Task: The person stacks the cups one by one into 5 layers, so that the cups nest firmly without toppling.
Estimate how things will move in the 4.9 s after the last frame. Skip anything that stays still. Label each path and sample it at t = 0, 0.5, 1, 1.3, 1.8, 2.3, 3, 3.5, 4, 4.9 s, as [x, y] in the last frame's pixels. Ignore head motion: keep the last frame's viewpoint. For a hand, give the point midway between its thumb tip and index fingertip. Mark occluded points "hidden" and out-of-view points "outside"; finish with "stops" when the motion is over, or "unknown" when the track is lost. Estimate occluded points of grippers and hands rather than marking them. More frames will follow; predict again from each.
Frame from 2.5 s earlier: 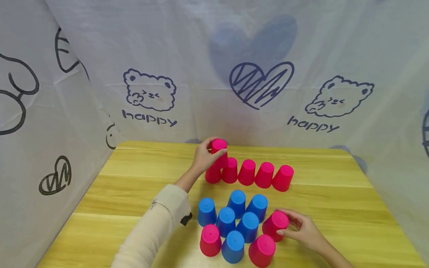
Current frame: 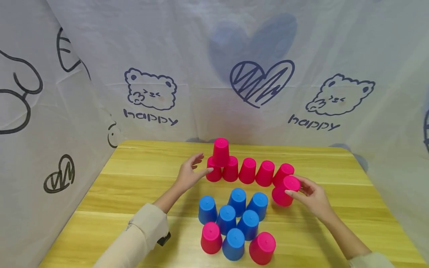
pink plastic cup: [286, 191] [287, 183] [287, 173] [285, 167] [281, 160] stops
left hand: [206, 159] [200, 170] [195, 183] [193, 191] [194, 209] [198, 217] [205, 221] [207, 223] [209, 223] [212, 226]
right hand: [285, 182] [285, 174] [284, 162] [283, 158] [279, 150] [283, 147] [282, 171] [272, 195] [264, 215] [259, 231]

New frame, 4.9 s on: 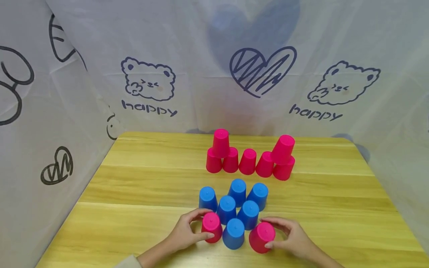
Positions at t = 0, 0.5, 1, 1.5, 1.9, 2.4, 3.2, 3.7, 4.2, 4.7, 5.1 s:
pink plastic cup: [212, 227] [212, 227] [209, 226] [207, 222] [207, 213] [208, 200] [223, 176] [230, 168] [234, 158] [239, 151] [241, 148]
pink plastic cup: [262, 237] [262, 237] [267, 232] [273, 221] [278, 214] [283, 193] [277, 169] [269, 163] [264, 157] [263, 152] [265, 151]
left hand: [213, 218] [212, 216] [210, 215] [207, 210] [206, 202] [207, 189] [223, 168] [231, 161] [234, 151] [239, 145] [241, 142]
right hand: [259, 222] [258, 223] [262, 218] [271, 209] [276, 201] [282, 183] [276, 159] [266, 153] [261, 146] [260, 142] [261, 141]

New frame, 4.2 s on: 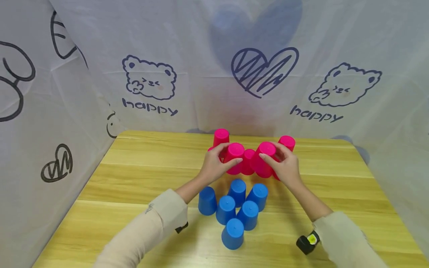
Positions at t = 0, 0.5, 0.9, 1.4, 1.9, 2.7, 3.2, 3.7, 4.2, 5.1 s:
pink plastic cup: [235, 159] [239, 152] [241, 148] [244, 147] [245, 145] stops
pink plastic cup: [264, 158] [264, 153] [265, 151] [264, 150] [263, 148] stops
left hand: [234, 151] [240, 145] [241, 142] [243, 141] [241, 138] [242, 137] [243, 135] [242, 143] [229, 158] [216, 178]
right hand: [261, 147] [261, 143] [262, 142] [262, 140] [260, 138] [258, 135] [257, 135] [261, 141] [264, 154] [259, 176]

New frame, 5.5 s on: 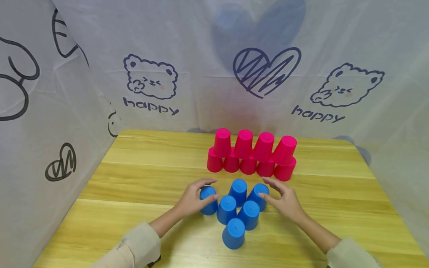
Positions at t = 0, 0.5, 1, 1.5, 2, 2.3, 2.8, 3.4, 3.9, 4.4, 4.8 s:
blue plastic cup: [209, 201] [209, 201] [209, 200] [208, 200] [208, 199] [207, 196] [209, 192] [211, 183] [213, 176] [217, 168] [221, 156]
blue plastic cup: [259, 196] [259, 196] [259, 195] [259, 196] [261, 195] [262, 194] [263, 191] [269, 183] [272, 173] [274, 165] [276, 151]
left hand: [216, 185] [213, 188] [211, 190] [209, 193] [208, 190] [207, 188] [208, 184] [211, 174] [213, 168] [218, 161] [219, 150]
right hand: [258, 183] [258, 187] [258, 189] [257, 189] [260, 187] [261, 186] [263, 181] [268, 173] [271, 165] [274, 156] [276, 143]

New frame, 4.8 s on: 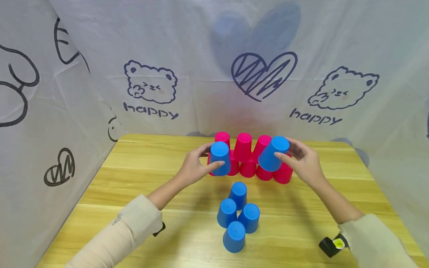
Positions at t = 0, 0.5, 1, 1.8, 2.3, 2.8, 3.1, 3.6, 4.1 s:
blue plastic cup: [221, 159] [225, 146] [228, 135] [233, 128] stops
blue plastic cup: [274, 153] [266, 144] [263, 134] [263, 129] stops
left hand: [219, 153] [222, 137] [226, 128] [232, 122] [232, 120] [230, 123] [227, 124] [217, 129] [214, 140]
right hand: [275, 145] [267, 135] [264, 126] [262, 120] [260, 120] [260, 120] [264, 121] [272, 127] [271, 142]

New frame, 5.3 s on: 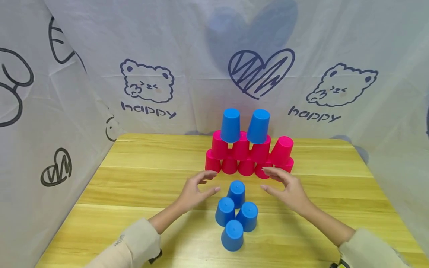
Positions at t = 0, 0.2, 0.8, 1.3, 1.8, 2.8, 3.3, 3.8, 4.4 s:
blue plastic cup: [247, 216] [247, 216] [247, 216] [248, 216] [250, 215] [274, 166] [283, 143] [284, 133] [282, 130]
left hand: [218, 178] [218, 183] [222, 196] [225, 201] stops
right hand: [259, 176] [255, 185] [249, 201] [246, 205] [247, 204] [275, 157] [283, 133] [282, 123] [281, 119]

